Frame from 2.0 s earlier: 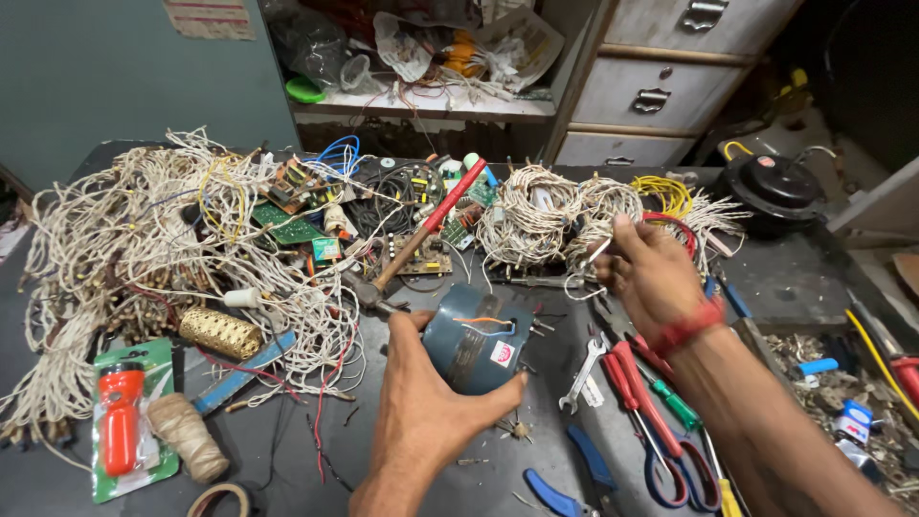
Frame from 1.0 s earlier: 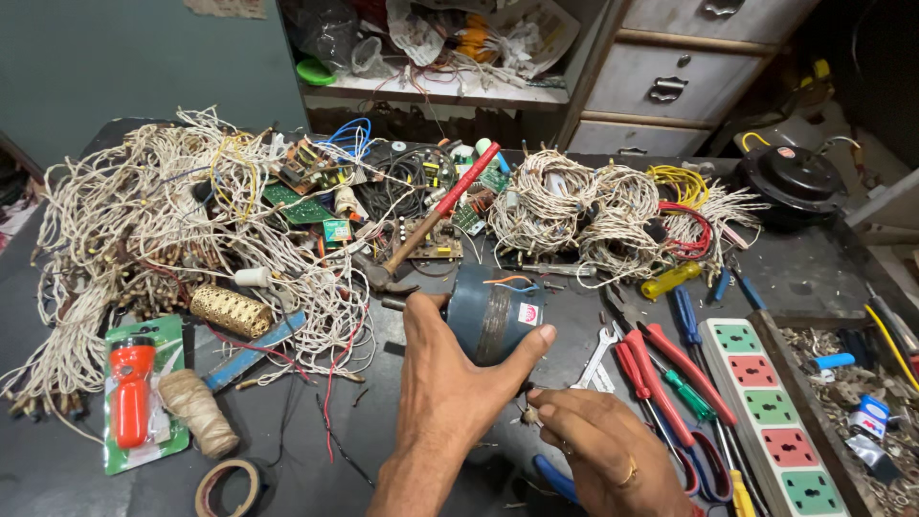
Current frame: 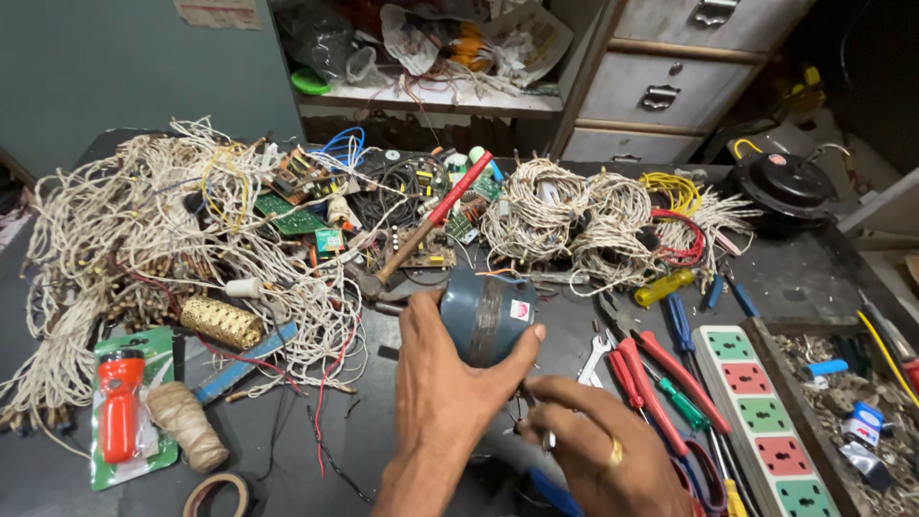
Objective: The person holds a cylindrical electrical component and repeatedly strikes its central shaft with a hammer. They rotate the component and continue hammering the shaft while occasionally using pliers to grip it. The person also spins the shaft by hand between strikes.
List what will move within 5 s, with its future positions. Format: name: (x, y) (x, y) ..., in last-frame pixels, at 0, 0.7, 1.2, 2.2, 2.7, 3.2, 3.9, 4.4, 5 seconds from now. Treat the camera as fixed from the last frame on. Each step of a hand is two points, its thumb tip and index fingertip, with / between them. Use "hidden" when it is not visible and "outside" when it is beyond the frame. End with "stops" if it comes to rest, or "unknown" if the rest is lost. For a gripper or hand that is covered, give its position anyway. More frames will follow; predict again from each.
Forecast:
blue-grey cylindrical electric motor: (487, 319) (488, 305) (490, 298) (489, 321) (498, 312) stops
small silver spanner: (538, 418) (576, 366) (559, 380) (596, 396) (618, 404) (649, 352) (593, 315) (587, 348) (555, 298)
left hand: (538, 334)/(442, 297) (540, 317)/(439, 278) (545, 304)/(445, 268) (526, 289)/(433, 282) (514, 285)/(445, 263) (521, 300)/(447, 276) stops
right hand: (553, 433)/(543, 411) (593, 359)/(590, 344) (580, 371)/(572, 364) (529, 399)/(525, 425) (623, 336)/(594, 327) (656, 308)/(642, 301) (611, 297)/(607, 267) (566, 350)/(575, 323) (565, 270)/(557, 278)

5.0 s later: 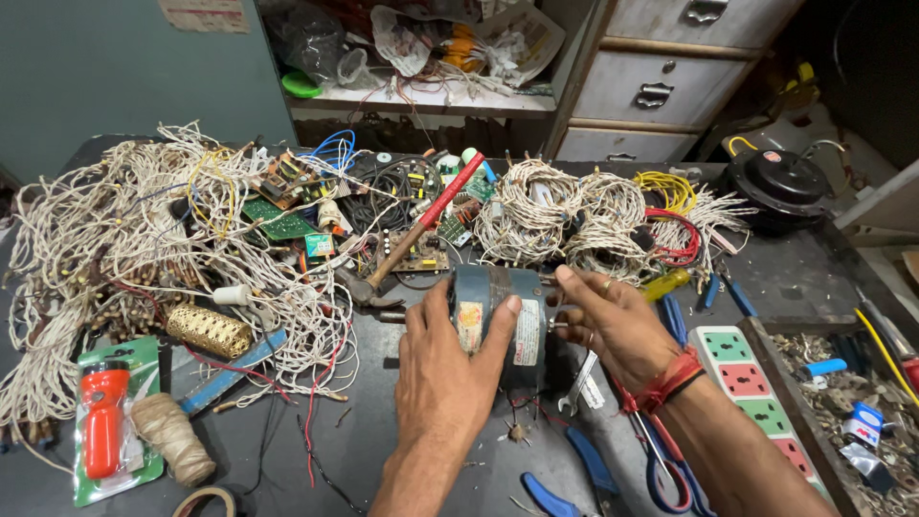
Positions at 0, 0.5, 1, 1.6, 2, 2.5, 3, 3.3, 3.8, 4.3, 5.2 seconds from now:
small silver spanner: (557, 304) (563, 333) (554, 350) (561, 283) (559, 284) (562, 333) (564, 340) (563, 359) (563, 379) (534, 375) (566, 286)
right hand: (567, 276)/(559, 284) (561, 343)/(546, 352) (545, 413)/(545, 384) (565, 213)/(558, 232) (569, 230)/(566, 252) (564, 304)/(558, 319) (569, 337)/(560, 369) (557, 383)/(560, 401) (538, 451)/(558, 427) (508, 430)/(544, 309) (579, 244)/(564, 301)

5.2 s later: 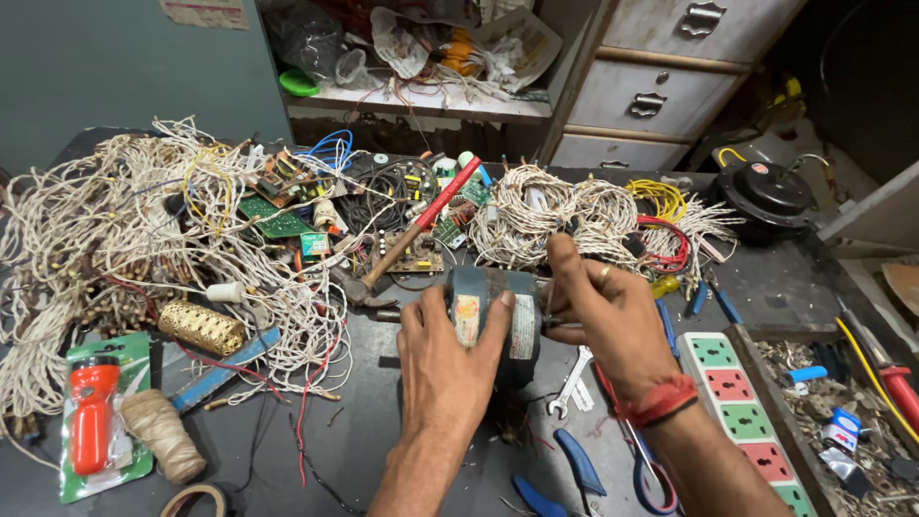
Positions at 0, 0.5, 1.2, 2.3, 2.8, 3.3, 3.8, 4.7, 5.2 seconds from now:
small silver spanner: (553, 287) (559, 282) (590, 339) (564, 357) (561, 353) (559, 350) (564, 348) (577, 384) (577, 384)
left hand: (509, 303)/(446, 292) (513, 307)/(447, 294) (513, 309)/(441, 293) (532, 334)/(428, 285) (540, 363)/(435, 278) (544, 367)/(435, 278) (535, 380)/(440, 268) (413, 306)/(407, 283) (398, 312)/(395, 306)
right hand: (566, 247)/(550, 302) (548, 239)/(554, 275) (617, 348)/(619, 334) (553, 374)/(565, 356) (551, 376)/(560, 351) (559, 380)/(555, 346) (571, 369)/(554, 326) (615, 349)/(620, 341) (530, 358)/(542, 312)

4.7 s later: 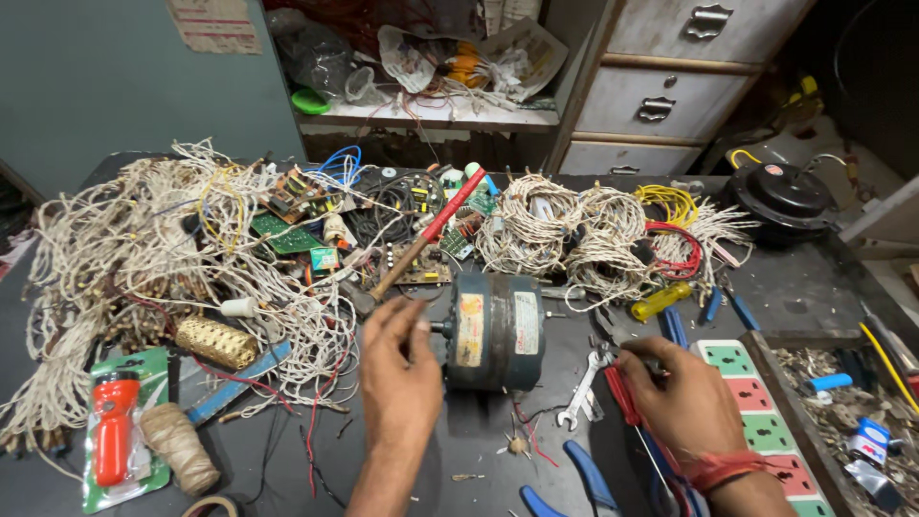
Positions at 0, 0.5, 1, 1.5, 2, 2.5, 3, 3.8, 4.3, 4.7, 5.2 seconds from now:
red-handled pliers: (626, 360) (626, 360) (626, 360) (626, 360) (626, 360) (631, 366) (649, 297) (602, 309) (559, 418) (599, 350) hidden
left hand: (422, 321)/(416, 298) (408, 327)/(405, 321) (448, 310)/(439, 290) (485, 321)/(474, 275) (541, 418)/(431, 281) (542, 405)/(437, 289) (545, 403)/(434, 284) (531, 403)/(434, 295) stops
right hand: (627, 362)/(633, 354) (539, 373)/(552, 325) (523, 373)/(529, 341) (553, 343)/(515, 361) (599, 354)/(622, 335) (619, 408)/(664, 372) (650, 367)/(660, 332) (628, 415)/(625, 328) (635, 488)/(598, 392) (616, 408)/(638, 345) (507, 317)/(495, 298)

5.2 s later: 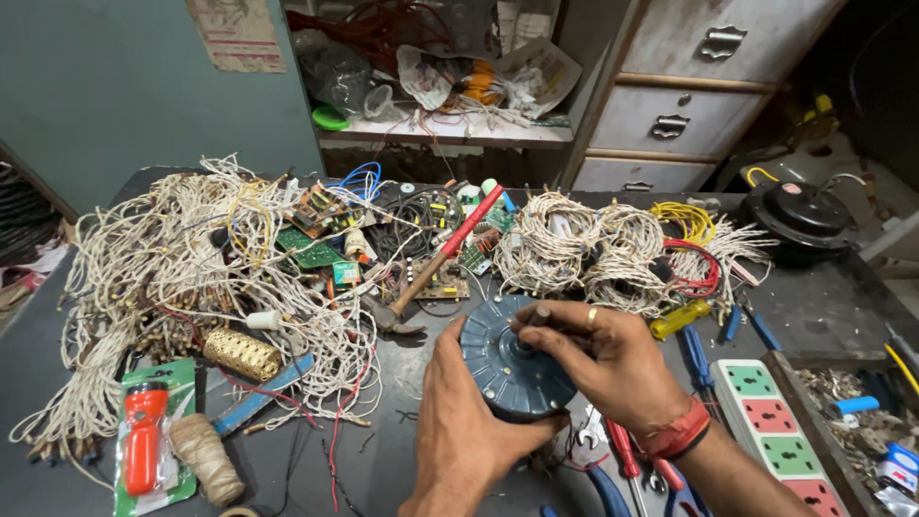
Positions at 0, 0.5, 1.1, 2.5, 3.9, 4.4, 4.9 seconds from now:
left hand: (561, 416)/(458, 306) (560, 416)/(456, 309) (559, 420)/(453, 312) (553, 430)/(468, 316) (553, 427)/(461, 316) (551, 421)/(460, 316) (544, 420)/(455, 327)
right hand: (532, 332)/(519, 313) (533, 329)/(522, 308) (536, 248)/(546, 320) (511, 277)/(562, 324) (539, 339)/(535, 310) (548, 243)/(518, 293) (528, 239)/(536, 309)

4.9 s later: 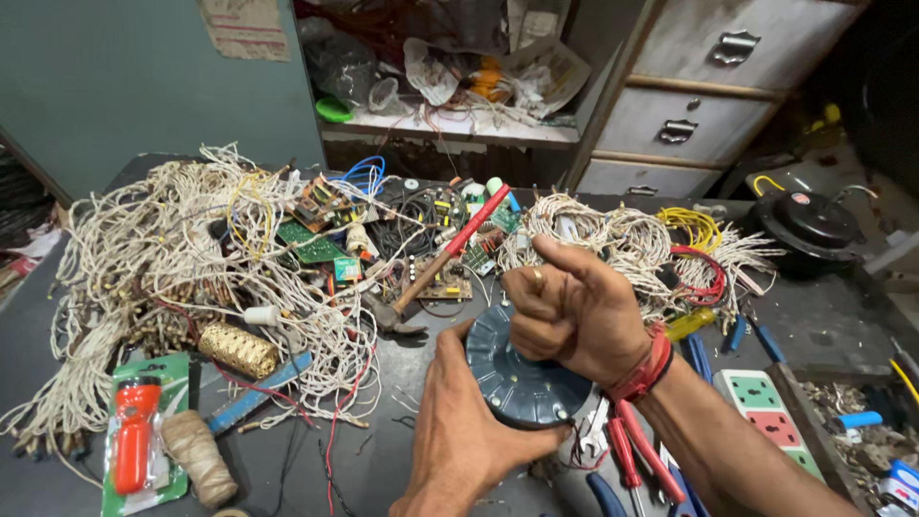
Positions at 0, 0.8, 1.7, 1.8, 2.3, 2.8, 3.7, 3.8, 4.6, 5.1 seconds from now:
blue-grey cylindrical electric motor: (527, 366) (527, 358) (534, 363) stops
red-handled pliers: (627, 409) (627, 409) (680, 346) (667, 324) (611, 291) (619, 295) (633, 302) (636, 317) (687, 431) (630, 425)
left hand: (565, 426)/(471, 325) (566, 426)/(467, 321) (572, 428)/(475, 317) (574, 429)/(474, 317) (575, 420)/(478, 319) (569, 415)/(474, 318) (589, 408)/(481, 321) (588, 405)/(479, 320) (584, 415)/(475, 324) (572, 420)/(466, 295)
right hand: (555, 235)/(561, 309) (562, 279)/(555, 285) (704, 381)/(666, 318) (705, 361)/(651, 290) (651, 318)/(589, 242) (644, 320)/(596, 261) (660, 322)/(631, 277) (647, 345)/(627, 300) (689, 470)/(709, 404) (563, 332)/(544, 304)

